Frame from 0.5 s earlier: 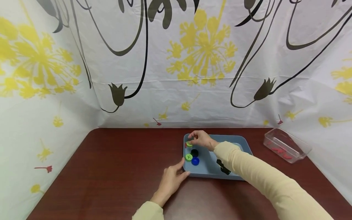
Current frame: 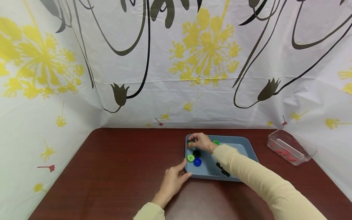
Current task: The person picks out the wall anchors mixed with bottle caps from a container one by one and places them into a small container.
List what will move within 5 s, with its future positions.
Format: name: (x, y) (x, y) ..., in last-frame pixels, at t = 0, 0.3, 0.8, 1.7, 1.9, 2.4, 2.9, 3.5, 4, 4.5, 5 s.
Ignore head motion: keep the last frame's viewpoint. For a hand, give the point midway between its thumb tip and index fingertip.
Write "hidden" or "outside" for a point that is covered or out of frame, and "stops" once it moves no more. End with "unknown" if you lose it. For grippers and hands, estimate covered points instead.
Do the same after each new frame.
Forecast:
red wall anchor: (189, 146) (189, 147) (189, 147) (190, 146) (190, 145) (196, 135) (217, 120) (266, 121) (282, 132) (283, 142) (280, 142)
right hand: (192, 144) (191, 145) (191, 146) (191, 148) (192, 148) (197, 137) (218, 121) (267, 121) (286, 133) (289, 143) (283, 135)

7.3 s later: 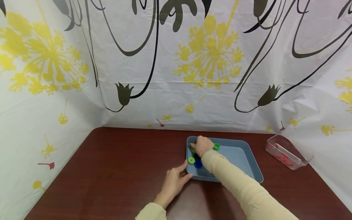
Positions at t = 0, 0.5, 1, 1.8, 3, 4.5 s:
red wall anchor: (192, 144) (191, 145) (191, 145) (192, 145) (192, 145) (226, 119)
right hand: (196, 147) (196, 145) (196, 144) (196, 144) (196, 145) (228, 121)

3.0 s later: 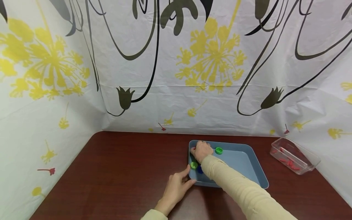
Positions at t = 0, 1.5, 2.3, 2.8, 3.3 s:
red wall anchor: (194, 149) (228, 122) (284, 128) (292, 143) hidden
right hand: (199, 149) (230, 124) (287, 129) (296, 144) unknown

